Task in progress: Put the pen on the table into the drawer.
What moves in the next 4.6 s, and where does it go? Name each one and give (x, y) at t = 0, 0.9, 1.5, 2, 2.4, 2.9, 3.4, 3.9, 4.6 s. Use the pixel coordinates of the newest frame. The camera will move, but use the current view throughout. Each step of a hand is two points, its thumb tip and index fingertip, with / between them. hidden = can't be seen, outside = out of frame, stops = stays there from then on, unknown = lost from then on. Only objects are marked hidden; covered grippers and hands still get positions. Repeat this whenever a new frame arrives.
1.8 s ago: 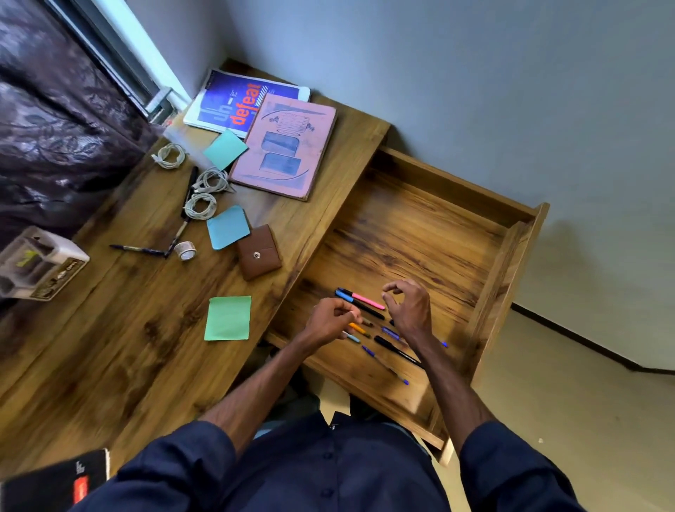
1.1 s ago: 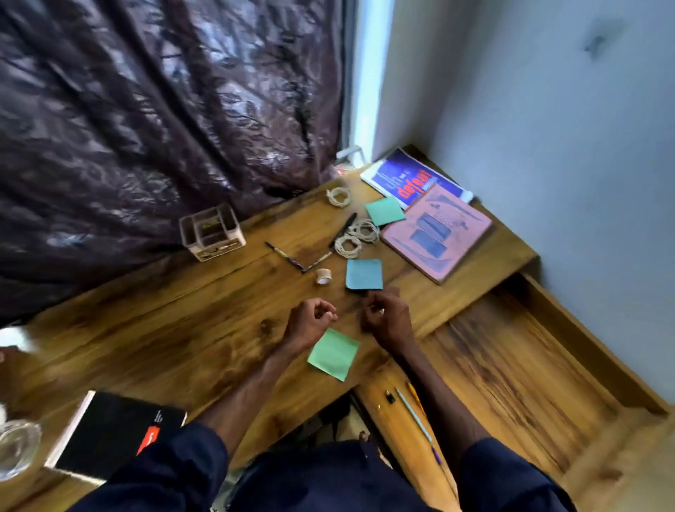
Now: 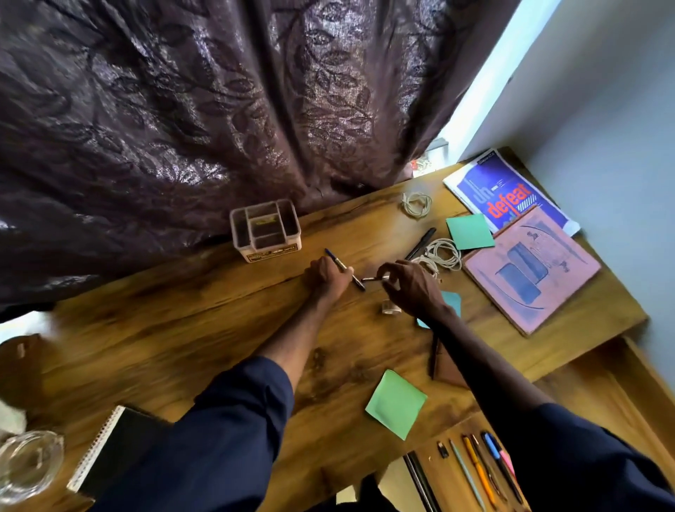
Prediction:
blue-capped ballpoint pen: (345, 269) (494, 416) (512, 476) (506, 460) (544, 481) (566, 508) outside outside outside
blue-capped ballpoint pen: (376, 279) (538, 423) (555, 492) (523, 450) (538, 464) stops
left hand: (351, 267)/(326, 262) (511, 432)/(487, 437) (526, 497)/(520, 498) (524, 478)/(513, 475) (566, 500)/(554, 500) outside (535, 508)/outside outside/(532, 511) (518, 496)/(516, 495)
right hand: (384, 280)/(379, 277) (533, 456)/(541, 448) outside/(560, 506) (540, 470)/(533, 470) (566, 502)/(564, 497) outside outside outside (537, 494)/(531, 493)

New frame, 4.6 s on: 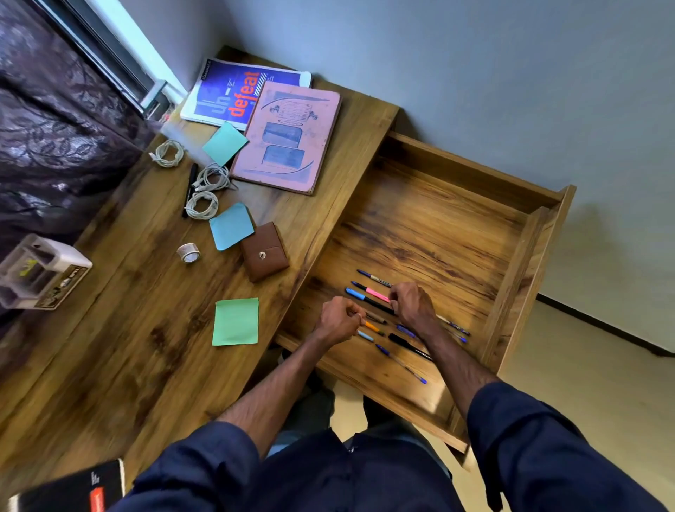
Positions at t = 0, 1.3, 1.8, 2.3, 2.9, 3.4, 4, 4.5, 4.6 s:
black pen: (190, 189) (190, 189) (190, 189) (183, 193) (143, 267) (127, 325) (173, 321) (223, 257) (240, 248)
left hand: (362, 315)/(364, 314) (238, 253)/(244, 249) (160, 274)/(146, 253) (161, 277)/(149, 248) (143, 306)/(140, 292) (120, 363)/(130, 354) (133, 314)/(155, 318) (222, 264)/(224, 261) (236, 256)/(242, 253)
right hand: (395, 301)/(391, 303) (255, 246)/(256, 243) (175, 208)/(186, 209) (164, 203)/(182, 196) (136, 284)/(154, 288) (132, 337)/(145, 348) (177, 344)/(193, 350) (238, 284)/(230, 274) (252, 275)/(249, 263)

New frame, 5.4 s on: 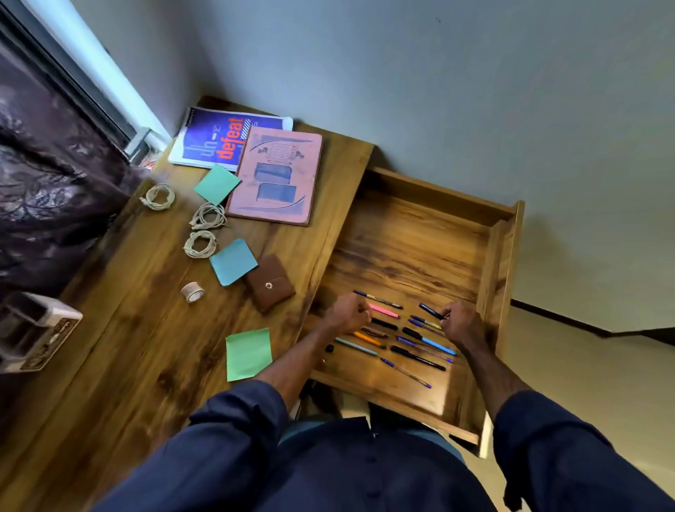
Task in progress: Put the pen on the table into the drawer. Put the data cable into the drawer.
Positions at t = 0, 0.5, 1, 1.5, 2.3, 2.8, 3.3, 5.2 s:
small coiled white cable: (158, 197) (158, 197) (158, 197) (158, 197) (158, 197) (158, 197) (158, 197) (150, 233)
coiled white cable: (200, 244) (200, 244) (200, 244) (200, 244) (200, 244) (200, 244) (200, 244) (242, 232)
left hand: (369, 316)/(370, 319) (372, 318)/(373, 322) (376, 320)/(378, 324) (353, 320)/(355, 323) (207, 356)/(209, 352) (205, 340)/(197, 336) (206, 340)/(197, 327) (151, 232)/(153, 228)
right hand: (444, 323)/(441, 315) (442, 314)/(438, 310) (443, 315)/(435, 307) (388, 320)/(383, 313) (254, 339)/(248, 332) (265, 320)/(255, 318) (250, 303)/(240, 296) (245, 249)/(243, 236)

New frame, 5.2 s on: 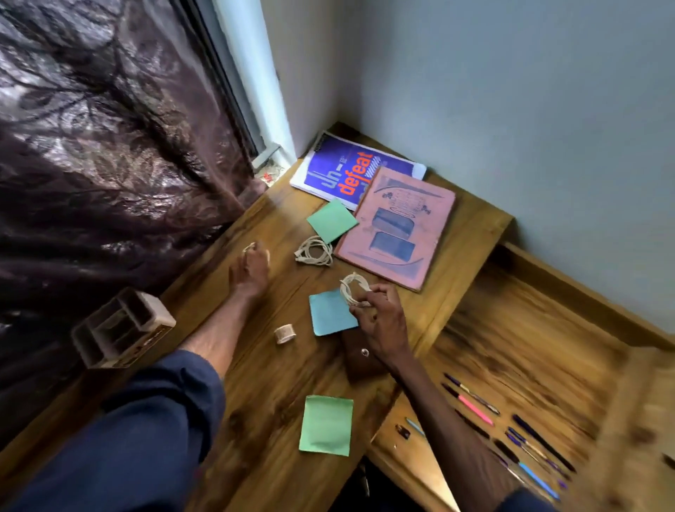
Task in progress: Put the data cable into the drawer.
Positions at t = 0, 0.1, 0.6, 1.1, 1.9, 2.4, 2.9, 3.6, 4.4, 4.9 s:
small coiled white cable: (255, 253) (253, 259) (445, 316) (451, 344) (449, 346) stops
coiled white cable: (355, 289) (361, 300) (468, 360) (522, 370) (475, 326) stops
larger coiled white cable: (313, 251) (313, 251) (313, 251) (313, 251) (313, 251) (313, 251) (320, 251) (332, 265) (447, 290) (460, 296)
left hand: (260, 258)/(262, 253) (256, 267)/(259, 261) (452, 346)/(459, 336) (451, 363)/(469, 346) (453, 359)/(456, 360) (452, 361)/(460, 350) (317, 272)/(313, 254) (322, 290)/(327, 278) (445, 313)/(437, 302) (453, 324)/(447, 317)
right hand: (355, 310)/(356, 295) (361, 323)/(361, 307) (459, 386)/(464, 374) (517, 388)/(520, 379) (481, 343)/(481, 328) (474, 349)/(475, 334) (390, 324)/(384, 312) (391, 313)/(387, 307) (457, 301)/(450, 298) (470, 315)/(469, 302)

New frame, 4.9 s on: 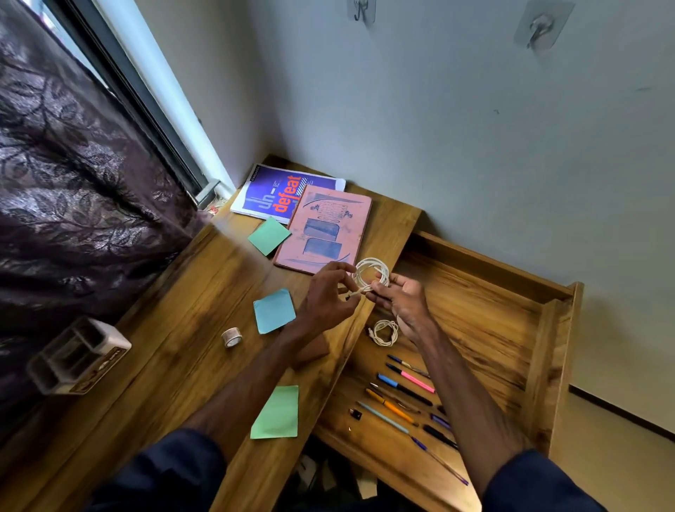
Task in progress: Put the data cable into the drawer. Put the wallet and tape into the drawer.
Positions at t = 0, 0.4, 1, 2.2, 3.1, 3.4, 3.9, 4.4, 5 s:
larger coiled white cable: (370, 274) (392, 282) (430, 280) (420, 274) stops
small roll of tape: (231, 337) (231, 337) (231, 337) (231, 337) (231, 337) (231, 337) (231, 337) (231, 337) (270, 342)
left hand: (360, 295)/(354, 290) (386, 281)/(372, 269) (418, 283)/(414, 294) (390, 334)/(385, 327) (371, 327)/(373, 320) (308, 350)/(313, 342) (248, 385)/(252, 379) (236, 378)/(241, 372) (234, 341)/(226, 326)
right hand: (373, 285)/(375, 277) (394, 290)/(396, 278) (435, 286)/(438, 287) (417, 315)/(420, 310) (384, 328)/(385, 322) (338, 348)/(333, 344) (287, 378)/(283, 370) (287, 369)/(288, 360) (291, 353)/(323, 347)

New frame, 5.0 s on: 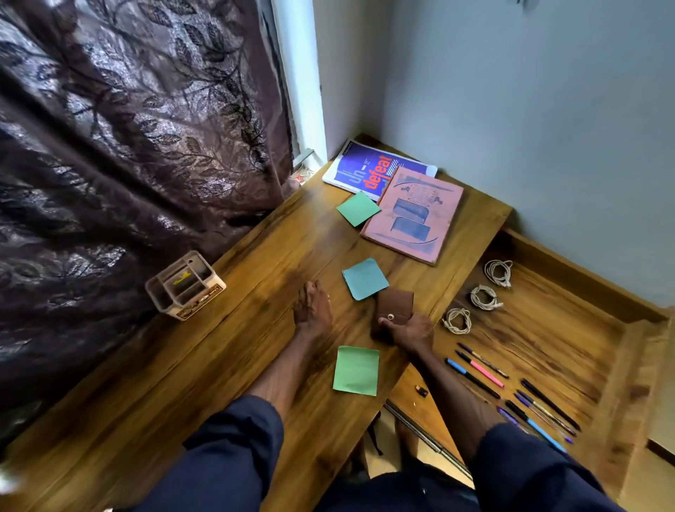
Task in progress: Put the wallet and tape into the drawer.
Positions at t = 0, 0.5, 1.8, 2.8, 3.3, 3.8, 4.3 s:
brown leather wallet: (393, 312) (441, 334) (510, 341) (504, 341) stops
small roll of tape: (359, 305) (395, 315) (485, 335) (523, 315) stops
left hand: (327, 298)/(320, 283) (403, 317)/(395, 314) (486, 329)/(483, 331) (498, 320)/(499, 325) (485, 320)/(482, 316) (402, 313)/(404, 313) (271, 350)/(265, 346)
right hand: (379, 319)/(407, 321) (431, 341)/(438, 345) (517, 346)/(526, 346) (518, 319)/(529, 311) (513, 315)/(531, 307) (430, 313)/(433, 302) (314, 344)/(314, 321)

